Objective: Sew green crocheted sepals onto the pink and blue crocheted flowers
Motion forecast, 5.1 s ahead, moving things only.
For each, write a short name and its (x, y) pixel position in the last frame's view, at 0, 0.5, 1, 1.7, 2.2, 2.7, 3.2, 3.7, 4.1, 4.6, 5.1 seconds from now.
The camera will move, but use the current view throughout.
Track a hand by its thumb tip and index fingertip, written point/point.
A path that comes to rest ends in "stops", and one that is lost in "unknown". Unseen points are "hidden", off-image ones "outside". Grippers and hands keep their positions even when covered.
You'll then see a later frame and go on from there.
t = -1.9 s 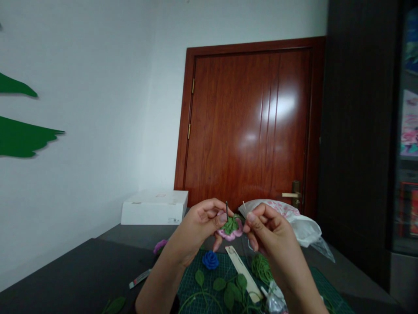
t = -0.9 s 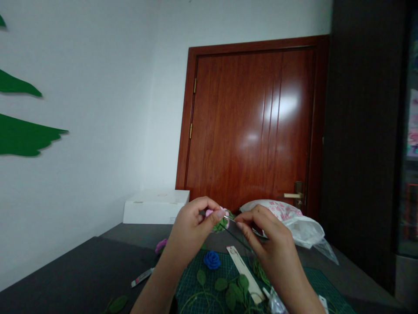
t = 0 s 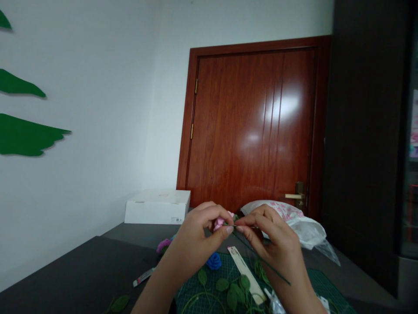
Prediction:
pink crocheted flower with green sepal and wire stem: (223, 223) (229, 226) (228, 229) (222, 222) (226, 222) (243, 235) (244, 235) (243, 232) (242, 231) (241, 231) (237, 230)
metal yarn needle: (230, 225) (236, 222) (235, 220) (231, 207) (233, 205) (240, 215) (244, 214) stops
left hand: (230, 229)/(234, 229) (232, 222)/(234, 228) (232, 221)/(231, 225) (228, 209)/(226, 215) (229, 212)/(225, 215) (241, 218)/(243, 223) (243, 218)/(244, 224) (245, 219)/(244, 223) (245, 218)/(242, 222) (245, 217)/(243, 224) (241, 218)/(240, 225)
right hand: (242, 224)/(237, 229) (259, 213)/(246, 213) (242, 221)/(244, 226) (267, 203)/(263, 207) (267, 203)/(265, 212) (254, 211)/(254, 216) (254, 211)/(257, 221) (255, 212)/(257, 223) (255, 212)/(256, 221) (255, 212)/(256, 222) (252, 212)/(252, 221)

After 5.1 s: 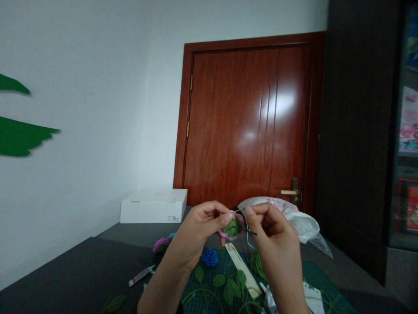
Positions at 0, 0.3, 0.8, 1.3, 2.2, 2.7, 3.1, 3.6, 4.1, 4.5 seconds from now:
pink crocheted flower with green sepal and wire stem: (231, 228) (230, 227) (230, 226) (230, 225) (233, 232) (230, 225) (228, 223) (230, 225) (224, 223) (226, 223)
metal yarn needle: (238, 211) (237, 211) (236, 211) (236, 211) (241, 219) (239, 213) (240, 212) (238, 219) (234, 215) (234, 217)
left hand: (235, 215)/(234, 222) (235, 215)/(234, 222) (235, 215)/(233, 219) (235, 216)/(233, 220) (241, 224)/(238, 227) (237, 218)/(236, 221) (237, 217)/(237, 220) (237, 220)/(237, 226) (231, 217)/(232, 221) (231, 218)/(233, 218)
right hand: (246, 209)/(246, 217) (245, 210)/(245, 216) (244, 209)/(243, 211) (247, 210)/(243, 213) (250, 212)/(251, 220) (244, 210)/(248, 205) (249, 209)/(251, 209) (269, 202)/(265, 203) (273, 203)/(276, 195) (241, 216)/(237, 220)

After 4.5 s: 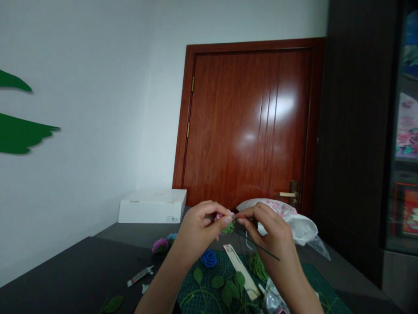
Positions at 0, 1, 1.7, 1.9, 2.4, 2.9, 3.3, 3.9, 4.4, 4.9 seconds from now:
pink crocheted flower with green sepal and wire stem: (226, 223) (220, 209) (220, 207) (221, 208) (222, 205) (225, 213) (228, 227) (228, 227) (230, 233) (229, 234)
metal yarn needle: (234, 217) (238, 214) (236, 214) (235, 214) (235, 213) (241, 216) (241, 221) (239, 222) stops
left hand: (232, 218)/(233, 219) (217, 214)/(219, 206) (214, 214)/(220, 208) (214, 215)/(221, 210) (224, 209)/(219, 201) (225, 215)/(221, 207) (229, 223)/(226, 214) (228, 219)/(225, 211) (228, 222)/(226, 218) (226, 224)/(224, 219)
right hand: (241, 217)/(237, 221) (254, 222)/(248, 224) (251, 224)/(245, 226) (247, 224)/(241, 224) (246, 225)/(239, 227) (253, 219)/(246, 220) (256, 216)/(250, 225) (244, 217)/(241, 227) stops

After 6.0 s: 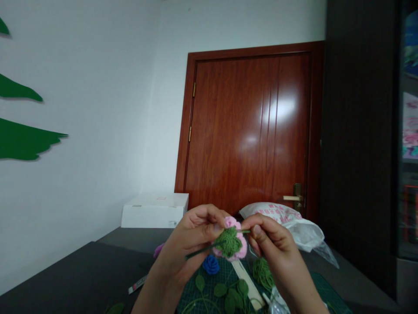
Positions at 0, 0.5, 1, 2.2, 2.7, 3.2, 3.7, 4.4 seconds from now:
pink crocheted flower with green sepal and wire stem: (230, 241) (230, 241) (233, 238) (232, 231) (241, 240) (235, 233) (232, 225) (229, 225)
metal yarn needle: (238, 230) (236, 232) (227, 229) hidden (277, 211) (281, 205) (285, 212) hidden
left hand: (225, 230)/(223, 226) (226, 231)/(224, 227) (235, 230)/(232, 223) (240, 235)/(242, 221) (245, 235)/(247, 229) (239, 231)/(242, 222) (232, 219)/(235, 216) (232, 225)/(231, 212)
right hand: (249, 224)/(238, 233) (248, 226)/(239, 234) (242, 226)/(238, 233) (239, 227)/(237, 237) (272, 209)/(265, 226) (272, 209)/(269, 221) (268, 235)/(267, 242) (234, 225)/(234, 221)

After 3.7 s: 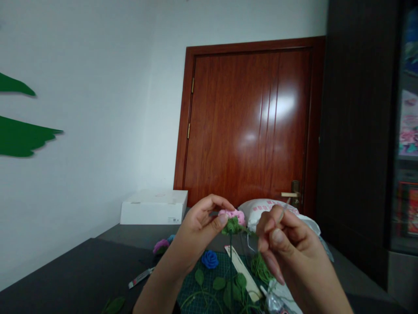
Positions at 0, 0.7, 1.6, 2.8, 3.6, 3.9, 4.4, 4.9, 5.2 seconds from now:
pink crocheted flower with green sepal and wire stem: (232, 221) (228, 220) (230, 214) (224, 207) (225, 209) (221, 211) (216, 211) (217, 213) (229, 217)
metal yarn needle: (285, 207) hidden (245, 215) (242, 214) (239, 213) (233, 217) (224, 218) (224, 210) (224, 206)
left hand: (231, 215)/(234, 212) (232, 220)/(230, 208) (232, 217)/(232, 209) (223, 210)/(226, 203) (222, 210)/(225, 204) (218, 202)/(218, 203) (213, 202)/(209, 204) (216, 206)/(211, 209) (229, 213)/(223, 211)
right hand: (268, 229)/(267, 237) (234, 220)/(234, 217) (259, 223)/(255, 222) (258, 228)/(252, 224) (257, 228)/(248, 221) (249, 226)/(239, 225) (232, 223)/(227, 228) (230, 224)/(227, 230) (236, 220)/(241, 212)

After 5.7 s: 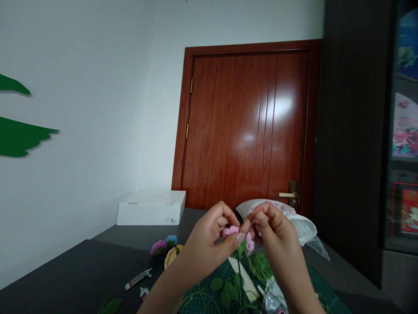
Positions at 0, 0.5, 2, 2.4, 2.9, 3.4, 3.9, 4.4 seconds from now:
pink crocheted flower with green sepal and wire stem: (239, 241) (242, 252) (222, 222) (217, 216) (215, 214) (217, 218) (221, 236) (226, 252)
metal yarn needle: (255, 218) (279, 207) (261, 206) (233, 215) (232, 217) (230, 220) (233, 232) (238, 242)
left hand: (244, 235)/(238, 230) (250, 245)/(244, 238) (226, 215)/(226, 213) (220, 213)/(221, 207) (216, 211)/(218, 207) (218, 215)/(223, 212) (221, 238)/(228, 231) (229, 253)/(234, 246)
right hand: (252, 210)/(252, 222) (281, 201)/(271, 237) (254, 215)/(247, 212) (251, 223)/(241, 217) (250, 230)/(239, 221) (247, 232)/(237, 221) (254, 223)/(241, 224) (248, 224)/(242, 237)

